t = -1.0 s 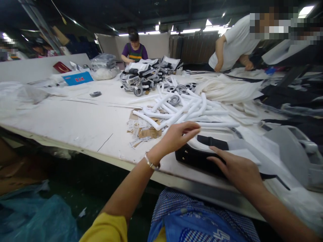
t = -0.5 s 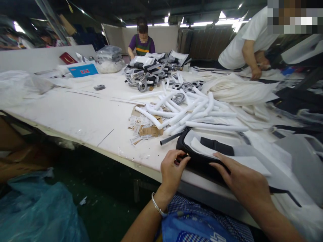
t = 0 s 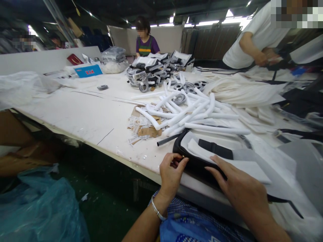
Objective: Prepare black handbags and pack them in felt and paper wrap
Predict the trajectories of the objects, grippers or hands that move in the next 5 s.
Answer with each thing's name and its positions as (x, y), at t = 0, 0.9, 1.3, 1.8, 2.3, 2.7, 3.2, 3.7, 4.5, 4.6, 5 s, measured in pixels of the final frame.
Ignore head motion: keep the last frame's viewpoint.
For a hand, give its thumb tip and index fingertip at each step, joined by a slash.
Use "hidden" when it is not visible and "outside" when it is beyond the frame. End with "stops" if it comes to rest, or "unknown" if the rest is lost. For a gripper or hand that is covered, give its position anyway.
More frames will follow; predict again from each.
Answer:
left hand: (185, 158)/(182, 158) (185, 158)/(185, 160) (184, 159)/(184, 161) (163, 164)/(162, 165) (134, 189)/(138, 194) (135, 179)/(138, 179) (205, 168)/(221, 157) (208, 165)/(217, 161) (200, 168)/(216, 168) (199, 168)/(216, 168) (207, 178)/(216, 166)
right hand: (211, 166)/(215, 156) (213, 166)/(216, 156) (213, 166)/(215, 156) (213, 167)/(216, 156) (212, 170)/(215, 153) (216, 167)/(216, 157) (220, 168)/(214, 158) (237, 183)/(221, 163) (221, 186)/(224, 159) (220, 186)/(222, 160) (221, 182)/(221, 161)

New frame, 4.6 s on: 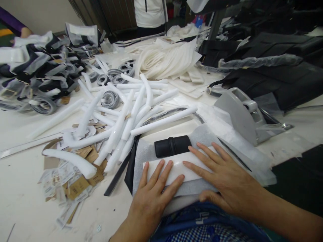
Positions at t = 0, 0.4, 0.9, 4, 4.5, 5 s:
black handbag with white felt and paper wrap: (177, 166) (178, 165) (179, 164) (175, 164) (166, 148) (163, 139)
left hand: (169, 189)/(183, 177) (180, 196)/(182, 173) (176, 185)/(194, 177) (185, 181)/(191, 168) (155, 169)/(143, 156) (151, 161)/(138, 145)
right hand: (195, 193)/(184, 163) (194, 180)/(184, 162) (182, 131)/(175, 128) unknown

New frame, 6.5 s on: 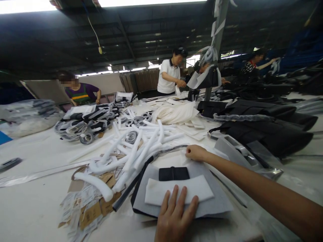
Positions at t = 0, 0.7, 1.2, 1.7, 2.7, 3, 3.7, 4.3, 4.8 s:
translucent paper strip: (191, 160) (196, 183) (201, 207) outside (197, 173) (199, 188) (208, 208) (202, 194) (203, 194)
left hand: (191, 209)/(198, 197) (191, 210)/(195, 197) (191, 207)/(193, 195) (188, 204)/(196, 192) (192, 208)/(197, 193) (190, 207)/(193, 192) (192, 209)/(197, 193) (187, 207)/(197, 193) (200, 206)/(200, 195)

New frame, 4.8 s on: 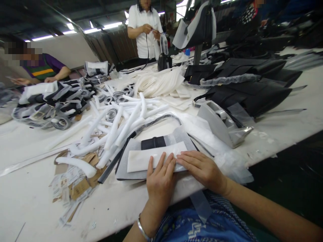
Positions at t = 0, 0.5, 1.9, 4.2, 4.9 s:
translucent paper strip: (179, 159) (189, 179) (182, 157) hidden (184, 160)
right hand: (188, 167)/(178, 161) (204, 203)/(191, 198) (175, 151)/(180, 152) (282, 149)/(262, 148) (178, 155)/(182, 150)

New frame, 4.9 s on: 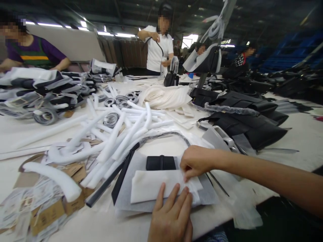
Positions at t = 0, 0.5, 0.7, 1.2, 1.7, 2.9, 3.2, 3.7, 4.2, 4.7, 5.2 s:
black handbag with white felt and paper wrap: (163, 184) (164, 182) (165, 181) (164, 182) (164, 182) (165, 180) (167, 180) (161, 167) (151, 152) (175, 161) (199, 185)
translucent paper strip: (192, 188) (190, 182) (190, 180) (188, 183) (190, 185) (186, 180) (188, 185) (174, 169) (160, 138) (193, 154) (221, 191)
translucent paper strip: hidden hidden hidden hidden hidden hidden hidden hidden (182, 185) (176, 217) (174, 150)
left hand: (190, 212)/(194, 196) (184, 205)/(192, 196) (184, 206)/(191, 195) (188, 210)/(192, 194) (189, 218)/(195, 196) (141, 210)/(153, 189) (140, 208)/(153, 189) (133, 197)/(138, 179) (134, 179)/(128, 164) (150, 186)/(157, 171) (174, 205)/(182, 195)
right hand: (185, 181)/(189, 175) (181, 171)/(183, 158) (178, 162)/(180, 154) (179, 176)/(169, 157) (186, 176)/(177, 164) (196, 204)/(183, 192) (191, 233)/(184, 228) outside/(167, 240) (188, 177)/(183, 169) (178, 203)/(169, 192) (177, 150)/(175, 148)

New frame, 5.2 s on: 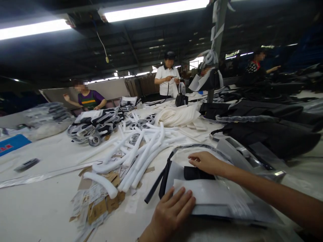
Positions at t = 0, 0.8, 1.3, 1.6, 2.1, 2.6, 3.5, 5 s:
translucent paper strip: (187, 161) (177, 153) (180, 185) (182, 193) (183, 213) (182, 225) (186, 231) (184, 227)
left hand: (187, 208)/(195, 200) (188, 206)/(195, 199) (189, 206)/(192, 198) (184, 205)/(187, 198) (178, 210)/(179, 200) (176, 206)/(182, 196) (181, 208)/(188, 200) (180, 205)/(186, 199)
right hand: (189, 161)/(187, 160) (173, 150)/(172, 144) (187, 205)/(171, 201) (186, 207)/(176, 204) (189, 212)/(176, 217) (190, 222)/(184, 209) outside/(187, 240) (188, 233)/(180, 232)

